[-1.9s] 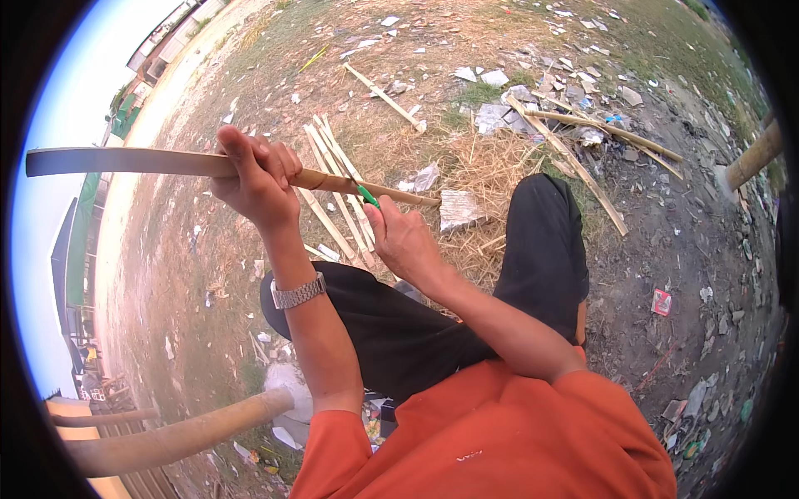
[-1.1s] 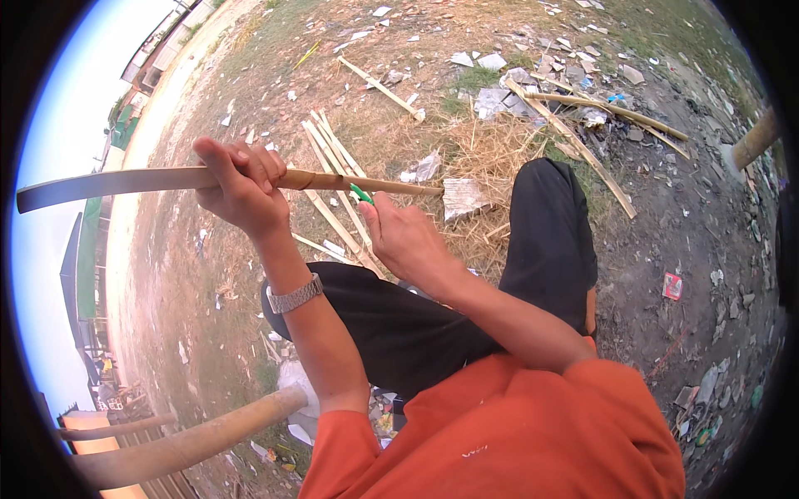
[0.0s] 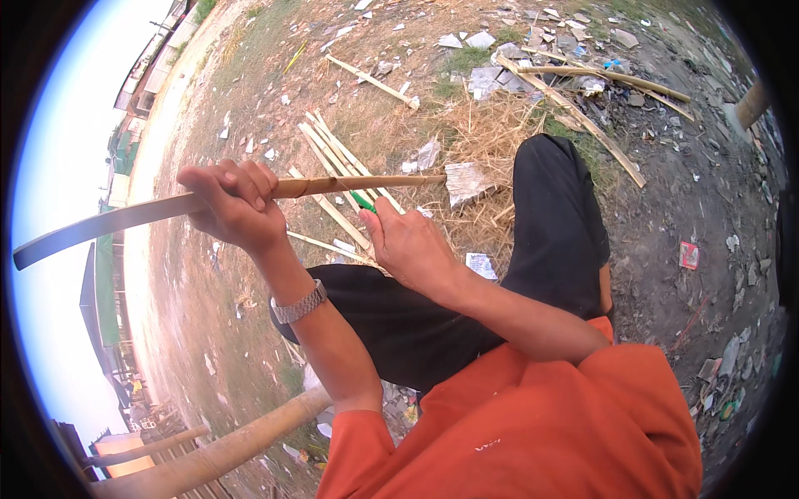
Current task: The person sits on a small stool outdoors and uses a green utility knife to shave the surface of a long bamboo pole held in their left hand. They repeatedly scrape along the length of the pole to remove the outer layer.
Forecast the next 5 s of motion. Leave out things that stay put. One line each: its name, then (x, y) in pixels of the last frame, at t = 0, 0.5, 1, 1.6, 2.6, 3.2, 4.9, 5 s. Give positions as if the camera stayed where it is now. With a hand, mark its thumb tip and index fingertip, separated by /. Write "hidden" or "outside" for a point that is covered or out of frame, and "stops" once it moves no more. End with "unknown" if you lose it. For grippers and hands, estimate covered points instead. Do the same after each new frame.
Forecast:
green utility knife: (363, 202) (405, 200) (360, 194) (393, 202) (357, 203) (382, 198) (433, 203) (424, 202)
right hand: (368, 215)/(385, 218) (407, 211)/(421, 218) (372, 213)/(388, 217) (396, 213)/(411, 221) (363, 218)/(381, 226) (386, 212)/(402, 217) (428, 206)/(437, 214) (422, 205)/(431, 212)

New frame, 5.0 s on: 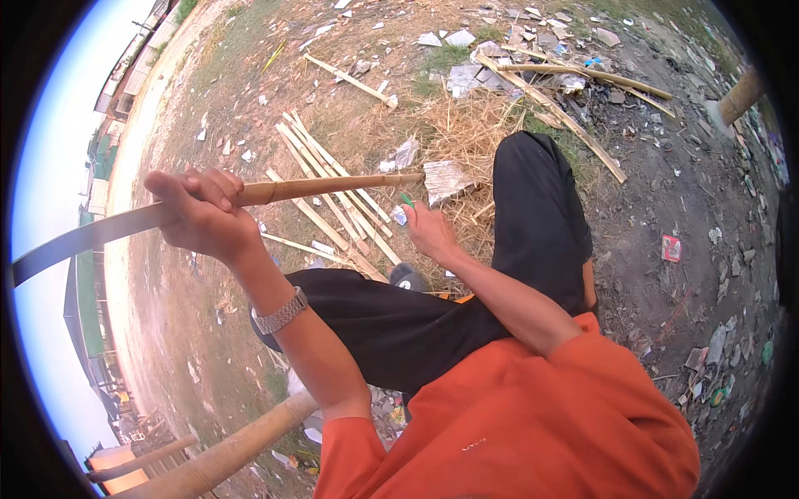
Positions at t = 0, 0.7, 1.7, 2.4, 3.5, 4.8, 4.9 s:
green utility knife: (407, 200) (419, 192) (333, 198) (350, 195) (396, 186) (407, 165) (396, 162)
left hand: (148, 179)/(191, 189) (151, 167)/(194, 183) (160, 167)/(205, 185) (163, 165)/(210, 180) (156, 167)/(204, 183) (150, 173)/(194, 180) (151, 173)/(196, 180)
right hand: (405, 203)/(414, 210) (420, 199)/(430, 201) (341, 218)/(354, 219) (357, 211)/(373, 212) (400, 196)/(412, 201) (410, 173)/(422, 182) (402, 171)/(413, 182)

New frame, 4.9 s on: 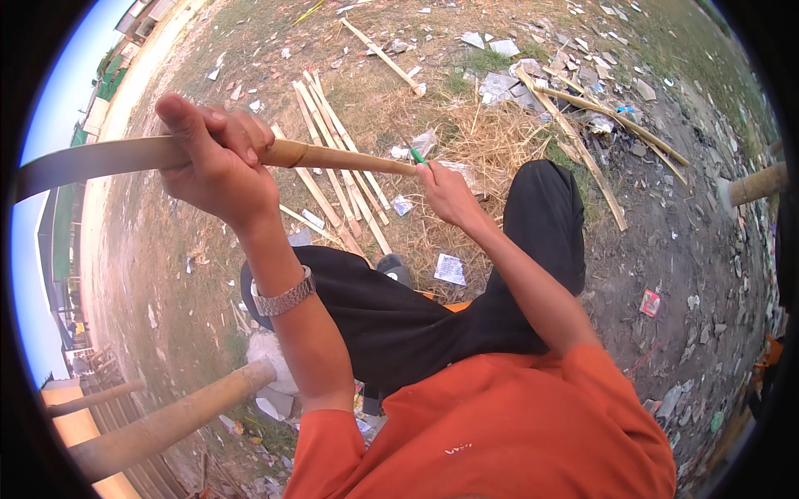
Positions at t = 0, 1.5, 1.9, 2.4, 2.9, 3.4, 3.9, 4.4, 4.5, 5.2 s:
long bamboo strip: (286, 153) (289, 176) (290, 172) (292, 177) (286, 168) (287, 159) (285, 155) (268, 163) (272, 159) (277, 168)
green utility knife: (417, 156) (402, 198) (403, 196) (396, 185) (419, 195) (422, 187) (425, 188) (428, 144) (406, 150) (375, 189)
left hand: (158, 110)/(211, 130) (175, 117)/(228, 148) (169, 121)/(223, 145) (172, 123)/(228, 145) (163, 120)/(216, 142) (156, 114)/(210, 134) (156, 118)/(206, 140) (154, 116)/(198, 145) (160, 114)/(207, 140) (173, 114)/(221, 139)
right hand: (421, 167)/(427, 180) (397, 210)/(407, 218) (402, 207)/(411, 215) (399, 201)/(406, 206) (419, 202)/(426, 210) (419, 194)/(424, 204) (421, 193)/(432, 198) (429, 156)/(437, 153) (414, 169)/(417, 165) (386, 216)/(377, 168)

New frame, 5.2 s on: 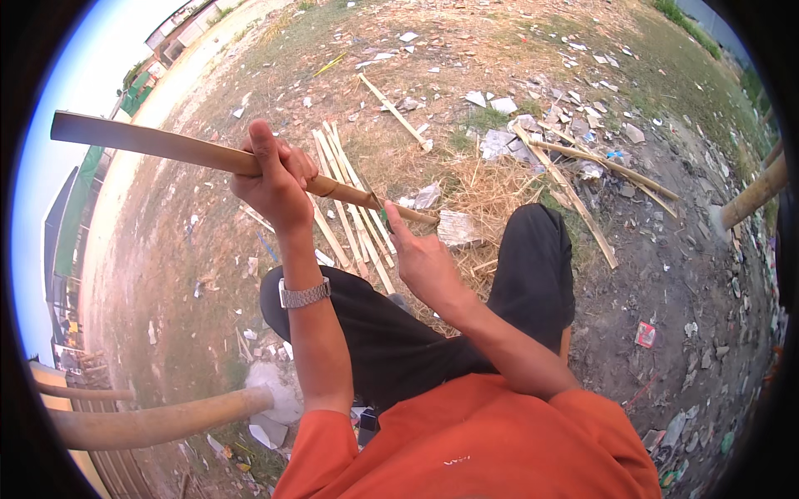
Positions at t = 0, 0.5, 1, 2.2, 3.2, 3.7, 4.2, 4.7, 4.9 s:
long bamboo strip: (320, 185) (326, 184) (323, 186) (324, 183) (335, 185) (331, 185) (335, 186) (338, 185) (329, 184)
green utility knife: (386, 220) (394, 224) (385, 221) (407, 220) (383, 216) (392, 217) (395, 217) (400, 219) (407, 220)
right hand: (393, 243)/(388, 203) (403, 243)/(393, 212) (407, 248)/(397, 210) (431, 250)/(419, 219) (395, 243)/(392, 210) (406, 246)/(401, 214) (411, 250)/(408, 218) (419, 244)/(414, 217) (422, 241)/(416, 218)

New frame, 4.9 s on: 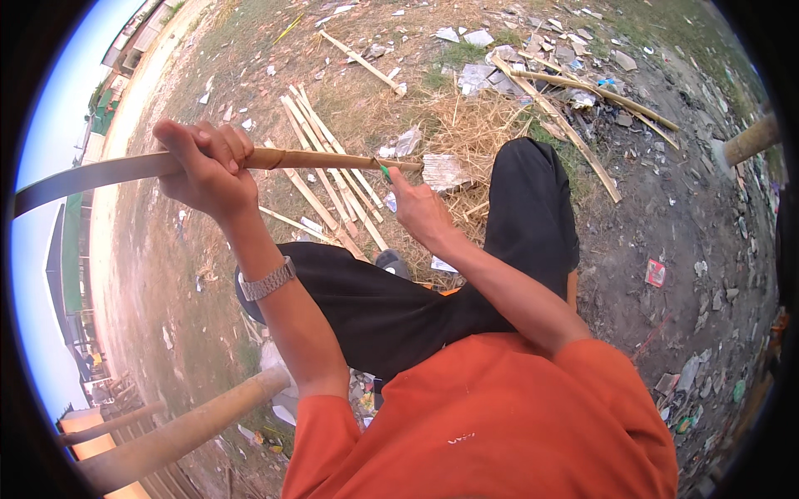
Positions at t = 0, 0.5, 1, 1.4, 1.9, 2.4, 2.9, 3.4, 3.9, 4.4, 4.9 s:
green utility knife: (385, 171) (384, 168) (419, 180) (391, 173) (405, 180) (437, 179) (343, 178) (342, 185) (369, 184) (374, 183) (390, 179)
left hand: (161, 129)/(203, 144) (161, 125)/(204, 141) (175, 102)/(214, 130) (170, 113)/(212, 136) (165, 117)/(207, 134) (161, 116)/(200, 140) (171, 119)/(214, 146) (172, 122)/(214, 145) (177, 117)/(217, 141) (185, 117)/(224, 146) (190, 105)/(229, 137)
right hand: (404, 192)/(395, 168) (415, 195)/(400, 165) (434, 197)/(430, 179) (400, 193)/(400, 173) (416, 198)/(415, 180) (441, 188)/(442, 177) (360, 203)/(364, 195) (361, 202)/(360, 190) (376, 196)/(379, 199) (373, 191)/(396, 222) (391, 189)/(415, 225)

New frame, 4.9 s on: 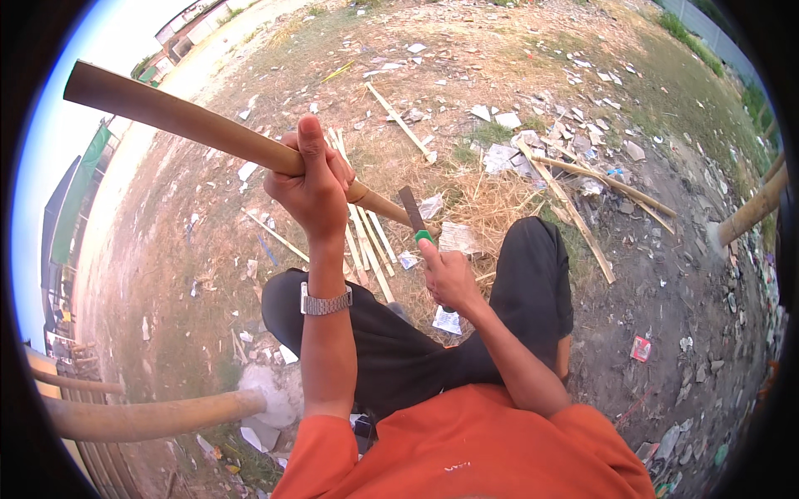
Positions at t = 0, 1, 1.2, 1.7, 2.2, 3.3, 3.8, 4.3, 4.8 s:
green utility knife: (422, 235) (400, 226) (400, 222) (404, 228) (399, 230) (396, 231) (399, 222) (418, 234) (416, 235)
left hand: (303, 120)/(322, 160) (285, 125)/(309, 159) (282, 124)/(306, 155) (277, 126)/(302, 160) (284, 121)/(307, 157) (279, 124)/(302, 161) (281, 118)/(305, 150) (281, 128)/(308, 158) (285, 128)/(310, 158)
right hand: (422, 244)/(435, 278) (407, 244)/(414, 242) (406, 240)/(412, 244) (407, 245)/(412, 251) (403, 246)/(410, 252) (404, 247)/(410, 251) (405, 237)/(409, 245) (418, 246)/(425, 252) (419, 246)/(424, 254)

